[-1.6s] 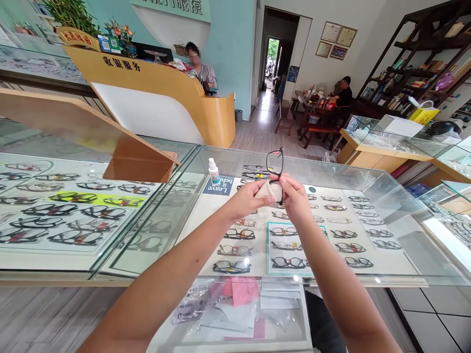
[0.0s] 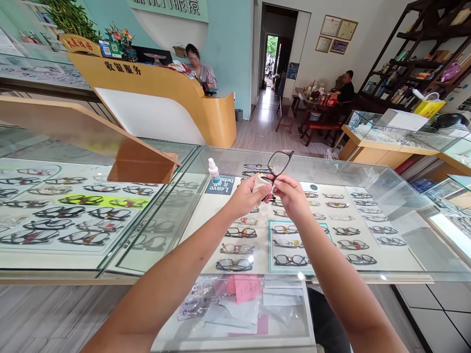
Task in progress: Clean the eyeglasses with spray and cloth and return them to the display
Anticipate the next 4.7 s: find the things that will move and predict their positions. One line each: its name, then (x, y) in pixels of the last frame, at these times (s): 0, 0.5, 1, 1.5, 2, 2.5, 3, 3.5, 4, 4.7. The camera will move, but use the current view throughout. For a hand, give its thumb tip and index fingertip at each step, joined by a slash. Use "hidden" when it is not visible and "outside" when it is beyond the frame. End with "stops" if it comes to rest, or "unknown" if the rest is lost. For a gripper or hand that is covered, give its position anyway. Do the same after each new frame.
black rectangular eyeglasses: (274, 177) (274, 176) (277, 175) (277, 174) (276, 177) (287, 171) (295, 164) (290, 166) (271, 176) (269, 166)
beige cleaning cloth: (261, 184) (262, 185) (266, 187) (266, 188) (265, 192) (266, 198) (286, 237) stops
left hand: (274, 187)/(271, 184) (277, 189)/(271, 186) (277, 190)/(273, 188) (278, 192)/(275, 190) (278, 191)/(275, 194) (273, 181)/(268, 194) (294, 247)/(289, 232) (269, 184)/(257, 164) (275, 189)/(265, 163) (265, 176)/(247, 153)
right hand: (274, 181)/(273, 184) (275, 179)/(272, 185) (278, 177)/(275, 183) (279, 176)/(275, 181) (279, 176)/(277, 182) (291, 171)/(290, 181) (300, 164)/(296, 170) (297, 168)/(290, 174) (282, 180)/(280, 185) (278, 179)/(294, 154)

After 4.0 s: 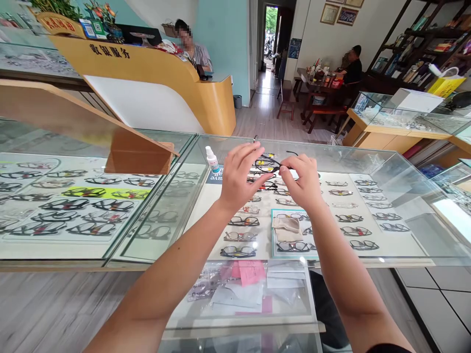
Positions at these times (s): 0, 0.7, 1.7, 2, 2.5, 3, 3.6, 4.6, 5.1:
black rectangular eyeglasses: (271, 163) (269, 152) (269, 150) (270, 150) (270, 148) (269, 147) (271, 148) (265, 147) (269, 146)
left hand: (275, 176)/(264, 149) (265, 163)/(244, 138) (256, 159)/(238, 137) (254, 158)/(238, 139) (254, 157)/(237, 138) (252, 156)/(238, 138) (252, 156)/(241, 138) (254, 158)/(234, 138) (254, 157)/(236, 135)
right hand: (283, 167)/(280, 173) (279, 166)/(296, 137) (282, 162)/(295, 143) (283, 161)/(296, 142) (288, 161)/(301, 142) (287, 161)/(299, 143) (288, 161)/(302, 143) (286, 160)/(293, 142) (287, 161)/(301, 139)

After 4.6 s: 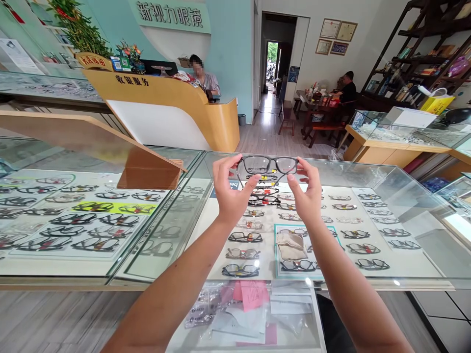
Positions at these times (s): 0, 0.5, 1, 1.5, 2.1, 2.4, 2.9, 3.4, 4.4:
left hand: (260, 175)/(242, 157) (259, 174)/(244, 154) (260, 175)/(245, 155) (261, 175)/(245, 156) (268, 181)/(247, 162) (267, 180)/(247, 160) (265, 178)/(248, 160) (264, 178)/(247, 159) (268, 178)/(268, 180)
right hand: (290, 177)/(296, 159) (291, 177)/(303, 157) (290, 177)/(301, 157) (289, 177)/(300, 158) (308, 169)/(303, 164) (308, 168)/(300, 165) (305, 168)/(299, 164) (299, 170)/(293, 172) (296, 175)/(292, 172)

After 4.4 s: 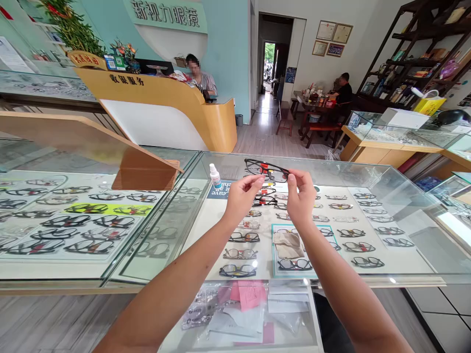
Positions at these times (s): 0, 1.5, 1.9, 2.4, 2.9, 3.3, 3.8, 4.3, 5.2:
black rectangular eyeglasses: (267, 171) (261, 211) (261, 212) (256, 213) stops
black round eyeglasses: (263, 201) (263, 201) (263, 201) (263, 201) (266, 203) (269, 197) (273, 181) (272, 185) (269, 184)
left hand: (264, 178)/(264, 180) (252, 211)/(256, 212) (254, 212)/(256, 213) (262, 202)/(258, 208) (262, 203)/(257, 211) (266, 199)/(265, 205) (267, 187)/(271, 182) (266, 185)/(263, 183) (267, 185)/(262, 185)
right hand: (291, 176)/(288, 172) (290, 178)/(285, 179) (285, 184)/(281, 184) (280, 180)/(279, 185) (283, 182)/(281, 186) (288, 182)/(285, 184) (269, 186)/(272, 188) (270, 188)/(275, 192) (269, 188)/(271, 190)

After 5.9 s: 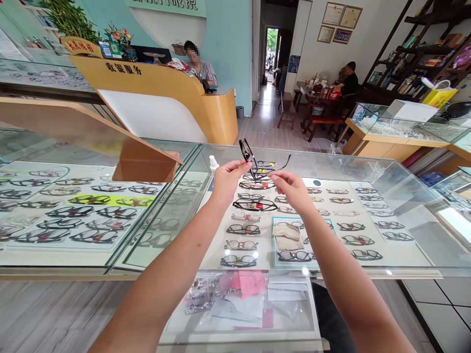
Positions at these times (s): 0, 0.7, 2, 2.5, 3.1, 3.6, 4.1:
black round eyeglasses: (251, 162) (263, 162) (283, 166) (280, 168) (264, 177) (264, 177) (273, 170)
small white spray bottle: (213, 165) (213, 165) (213, 165) (224, 166) (241, 175) (247, 176) (254, 185)
left hand: (255, 164)/(249, 162) (265, 173)/(259, 171) (225, 166)/(207, 154) (228, 154)/(230, 162) (239, 156)/(245, 185) (248, 161)/(249, 188) (263, 174)/(250, 197)
right hand: (272, 176)/(269, 180) (282, 174)/(287, 150) (278, 173)/(273, 168) (277, 173)/(271, 171) (264, 183)/(254, 189) (266, 181)/(256, 186) (274, 173)/(264, 174)

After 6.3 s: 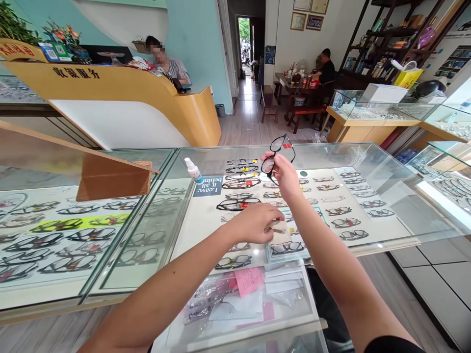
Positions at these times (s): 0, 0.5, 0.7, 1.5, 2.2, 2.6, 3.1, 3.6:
black round eyeglasses: (274, 155) (282, 151) (278, 153) (247, 175) (243, 178) stops
beige cleaning cloth: (278, 230) (269, 211) (248, 180) (234, 170) stops
left hand: (271, 231)/(283, 224) (271, 200)/(261, 202) (242, 173)/(242, 174) (232, 166)/(238, 165) (238, 168)/(239, 176) (229, 161)/(242, 175) (240, 169)/(243, 175) (240, 170)/(248, 171)
right hand: (274, 156)/(266, 156) (281, 153)/(274, 152) (279, 155)/(271, 154) (249, 176)/(240, 183) (242, 181)/(240, 194) (237, 186)/(236, 199) (237, 183)/(240, 199) (242, 179)/(237, 195)

